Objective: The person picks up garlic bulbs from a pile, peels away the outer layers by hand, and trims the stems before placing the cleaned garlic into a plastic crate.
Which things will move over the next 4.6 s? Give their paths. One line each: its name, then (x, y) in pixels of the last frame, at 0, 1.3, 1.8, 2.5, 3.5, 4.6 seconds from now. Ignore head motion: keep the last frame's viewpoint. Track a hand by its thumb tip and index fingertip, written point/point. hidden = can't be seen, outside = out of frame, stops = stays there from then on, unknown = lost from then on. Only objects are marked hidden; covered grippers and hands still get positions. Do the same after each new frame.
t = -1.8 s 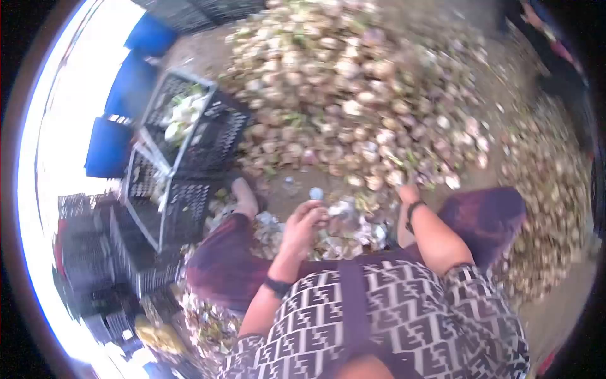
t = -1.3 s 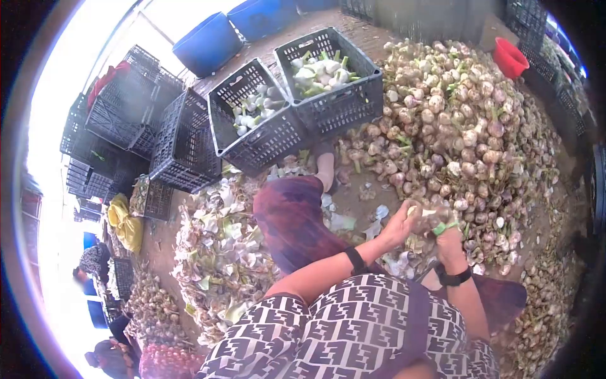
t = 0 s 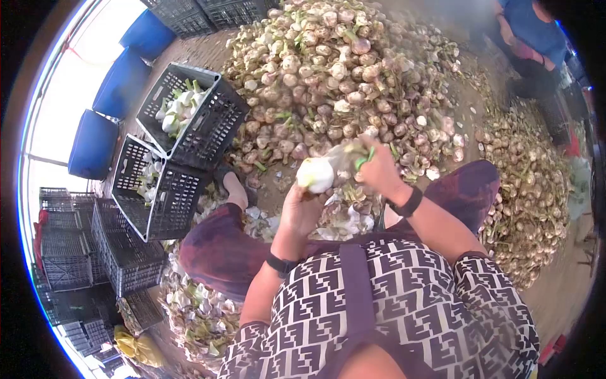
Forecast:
large white garlic bulb with short stem: (315, 174) (308, 176) (322, 188) (313, 182) (321, 187) hidden
left hand: (302, 179)/(313, 165) (293, 175)/(308, 166) (305, 182)/(324, 175) (289, 174)/(314, 170) (300, 175)/(310, 174) (337, 196)/(337, 186)
right hand: (353, 157)/(350, 147) (341, 173)/(332, 164) (346, 161)/(343, 151) (343, 179)/(335, 166) (324, 202)/(322, 174) (367, 183)/(366, 169)

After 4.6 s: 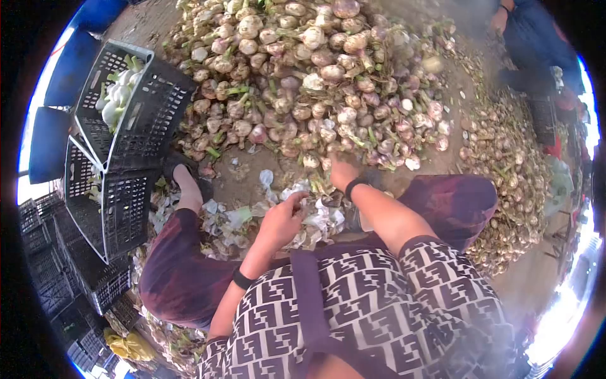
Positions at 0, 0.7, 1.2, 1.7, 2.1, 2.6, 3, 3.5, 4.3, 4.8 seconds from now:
garlic bulb with green stem: (329, 163) (292, 190) (286, 207) (286, 203) (287, 219) (276, 209) (269, 204) (275, 214) stops
left hand: (305, 212)/(305, 195) (302, 201)/(286, 175) (286, 217)/(279, 189) (288, 214)/(283, 189) (262, 218)/(288, 199) (266, 220)/(271, 191) (255, 215)/(264, 189) (272, 221)/(266, 191) (252, 206)/(255, 192) (254, 208)/(262, 193)
right hand: (339, 174)/(337, 156) (304, 192)/(300, 186) (308, 203)/(303, 180) (308, 195)/(308, 166) (329, 174)/(332, 158) (308, 214)/(303, 194) (306, 231)/(301, 225) (306, 220)/(301, 212) (304, 225)/(300, 207) (302, 219)/(293, 208)

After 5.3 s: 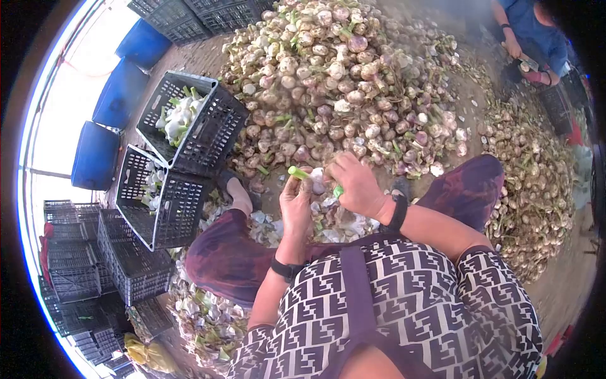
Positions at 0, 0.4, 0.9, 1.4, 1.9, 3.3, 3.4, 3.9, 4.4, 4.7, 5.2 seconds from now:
garlic bulb with green stem: (317, 179) (306, 175) (313, 186) (313, 184) (299, 179) hidden hidden hidden hidden hidden hidden
garlic bulb with long pale green stem: hidden hidden hidden hidden hidden hidden (391, 170) (334, 180) (326, 176) (323, 177) (320, 198)
left hand: (306, 177)/(308, 170) (290, 173)/(293, 171) (295, 174)/(296, 173) (296, 172)/(291, 172) (278, 168)/(284, 173) (181, 100)/(187, 99) (219, 107)/(224, 104) (326, 185)/(332, 171) (330, 187)/(319, 163) (329, 186)/(318, 163) (306, 179)/(322, 171)
right hand: (340, 185)/(333, 175) (348, 194)/(342, 175) (325, 183)/(323, 175) (326, 186)/(324, 177) (345, 198)/(334, 189) (406, 176)/(406, 177) (385, 168)/(384, 165) (354, 189)/(337, 174) (337, 170)/(331, 170) (336, 176)/(335, 172) (346, 168)/(342, 160)

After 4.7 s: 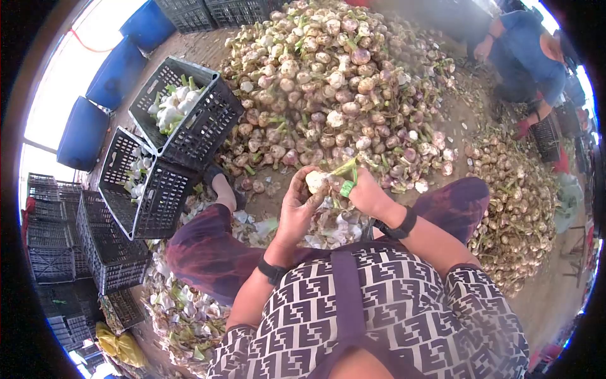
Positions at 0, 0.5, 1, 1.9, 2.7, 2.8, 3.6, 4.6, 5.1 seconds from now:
garlic bulb with long pale green stem: (318, 181) (313, 202) (317, 194) (320, 201) (325, 206) (326, 206) (315, 197) (321, 189) (318, 184)
left hand: (323, 190)/(314, 167) (302, 181)/(317, 175) (326, 190)/(323, 178) (322, 185)/(330, 177) (334, 204)/(337, 198) (336, 200)/(335, 202) (320, 191)/(317, 186) (319, 187)/(323, 174) (325, 191)/(314, 172)
right hand: (331, 182)/(330, 178) (342, 174)/(338, 167) (328, 177)/(318, 177) (335, 178)/(325, 172) (337, 177)/(325, 168) (338, 174)/(327, 166) (324, 190)/(322, 173) (336, 179)/(331, 173) (333, 184)/(330, 178)

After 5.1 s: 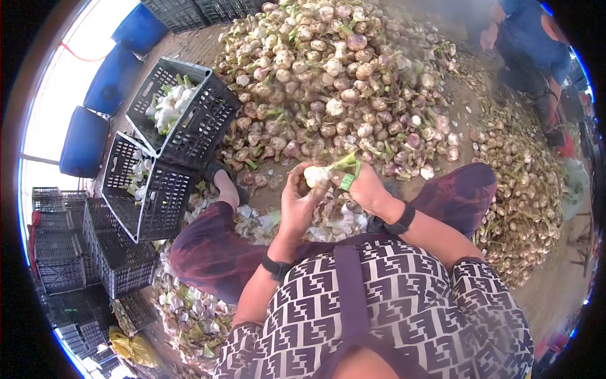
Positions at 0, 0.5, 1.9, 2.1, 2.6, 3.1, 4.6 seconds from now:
garlic bulb with long pale green stem: (317, 176) (318, 176) (315, 184) (315, 189) (311, 187) (312, 190) hidden
left hand: (323, 184)/(312, 164) (303, 172)/(318, 168) (314, 191)/(316, 174) (313, 193)/(318, 178) (316, 190)/(316, 179) (320, 202)/(306, 176) (295, 180)/(292, 173)
right hand: (332, 175)/(329, 170) (337, 172)/(332, 157) (334, 169)/(334, 162) (355, 175)/(358, 168) (339, 182)/(333, 174) (331, 184)/(330, 174) (342, 197)/(337, 189)

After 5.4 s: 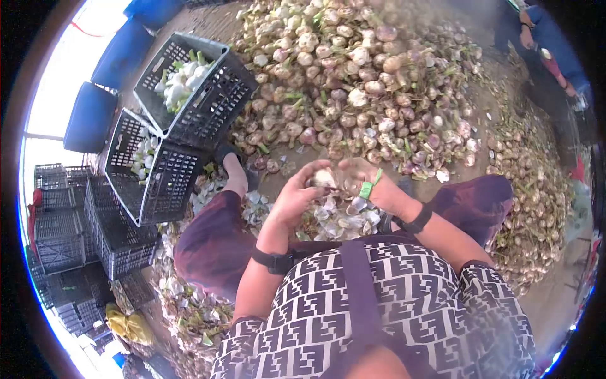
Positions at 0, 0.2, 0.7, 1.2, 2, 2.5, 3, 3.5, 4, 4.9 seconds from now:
purple-tinged garlic bulb with green stem: (324, 179) (316, 175) (327, 177) (331, 176) (339, 183) (326, 180) (326, 183) (331, 194) (334, 188) (322, 171)
left hand: (325, 191)/(328, 166) (323, 182)/(317, 158) (336, 192)/(321, 162) (323, 171)/(330, 168) (320, 172)/(335, 171) (309, 184)/(329, 162) (314, 176)/(332, 165) (324, 194)/(334, 172) (340, 189)/(330, 171) (302, 169)/(303, 161)
right hand: (348, 186)/(340, 169) (339, 218)/(334, 195) (339, 170)/(336, 166) (350, 175)/(344, 164) (360, 178)/(353, 159) (378, 159)/(368, 149) (348, 193)/(340, 186) (354, 177)/(347, 169) (351, 187)/(347, 179) (351, 193)/(348, 172)

